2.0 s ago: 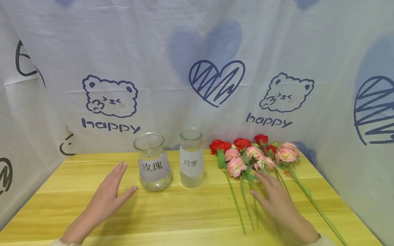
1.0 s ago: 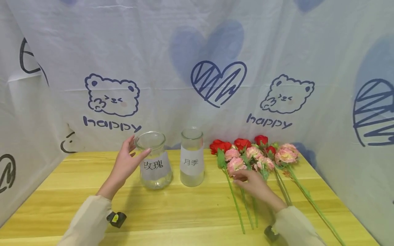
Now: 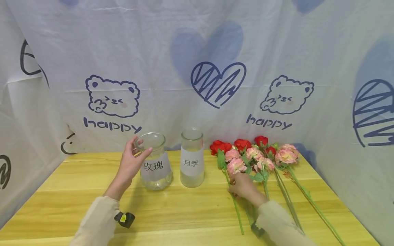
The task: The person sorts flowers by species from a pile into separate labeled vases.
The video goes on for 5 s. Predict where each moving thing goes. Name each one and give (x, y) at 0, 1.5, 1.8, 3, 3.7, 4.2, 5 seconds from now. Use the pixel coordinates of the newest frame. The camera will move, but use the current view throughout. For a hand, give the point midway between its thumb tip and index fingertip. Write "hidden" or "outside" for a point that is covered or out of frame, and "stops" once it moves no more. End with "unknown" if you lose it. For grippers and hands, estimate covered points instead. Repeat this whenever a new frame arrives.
red rose with leaves: (230, 184) (225, 168) (228, 161) (234, 145) (235, 124) (223, 117) (211, 109)
right hand: (226, 185) (222, 169) (224, 164) (228, 146) (221, 126) (210, 118) (197, 113)

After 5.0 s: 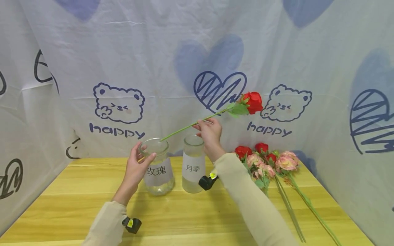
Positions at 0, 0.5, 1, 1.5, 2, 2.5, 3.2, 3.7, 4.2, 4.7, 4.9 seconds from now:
red rose with leaves: (213, 115) (205, 113) (195, 107) (157, 109) (154, 114) (152, 139) stops
right hand: (199, 119) (192, 118) (183, 118) (161, 122) (157, 124) (165, 121) (196, 115) (223, 127) (241, 151) (247, 170) (246, 174)

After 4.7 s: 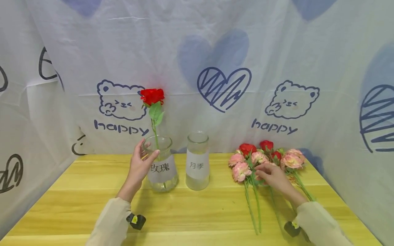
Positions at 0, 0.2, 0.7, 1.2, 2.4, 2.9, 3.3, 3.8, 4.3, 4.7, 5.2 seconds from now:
red rose with leaves: (254, 185) (254, 185) (254, 185) (254, 185) (254, 185) (256, 176) (260, 165) (263, 160) (264, 155) (262, 150) (257, 143)
right hand: (251, 168) (251, 172) (251, 180) (250, 185) (249, 182) (251, 176) (253, 167) (256, 163) (253, 159) (251, 153) (243, 145)

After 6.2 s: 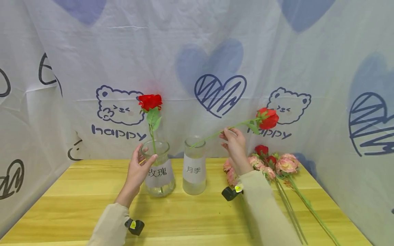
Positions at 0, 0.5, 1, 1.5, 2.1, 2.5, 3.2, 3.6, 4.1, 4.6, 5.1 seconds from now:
red rose with leaves: (235, 126) (223, 117) (213, 114) (199, 111) (177, 111) (165, 115) (165, 142) stops
right hand: (222, 129) (210, 121) (199, 120) (188, 120) (172, 122) (163, 127) (169, 129) (177, 138) (194, 156) (221, 166) (250, 170)

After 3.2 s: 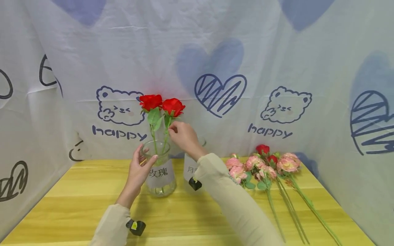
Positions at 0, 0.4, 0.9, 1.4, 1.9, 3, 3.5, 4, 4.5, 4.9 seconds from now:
small red rose: (280, 186) (280, 186) (280, 186) (280, 186) (280, 186) (280, 186) (280, 185) (280, 184) (283, 173) (282, 168)
right hand: (169, 130) (177, 138) (195, 156) (222, 166) (251, 170) (279, 179) (277, 182) (277, 181) (277, 174) (275, 168)

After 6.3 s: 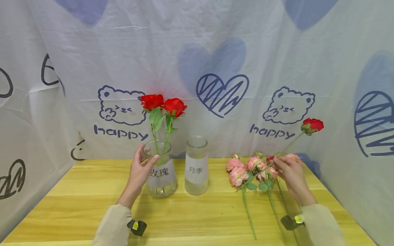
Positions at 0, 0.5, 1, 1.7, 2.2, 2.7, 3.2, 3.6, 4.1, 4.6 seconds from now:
small red rose: (276, 156) (269, 150) (260, 141) (245, 131) (231, 126) (217, 120) (210, 120) (202, 117) (185, 113) (173, 114)
right hand: (268, 157) (260, 150) (251, 143) (236, 133) (223, 127) (207, 123) (200, 125) (194, 122) (179, 124) (171, 129)

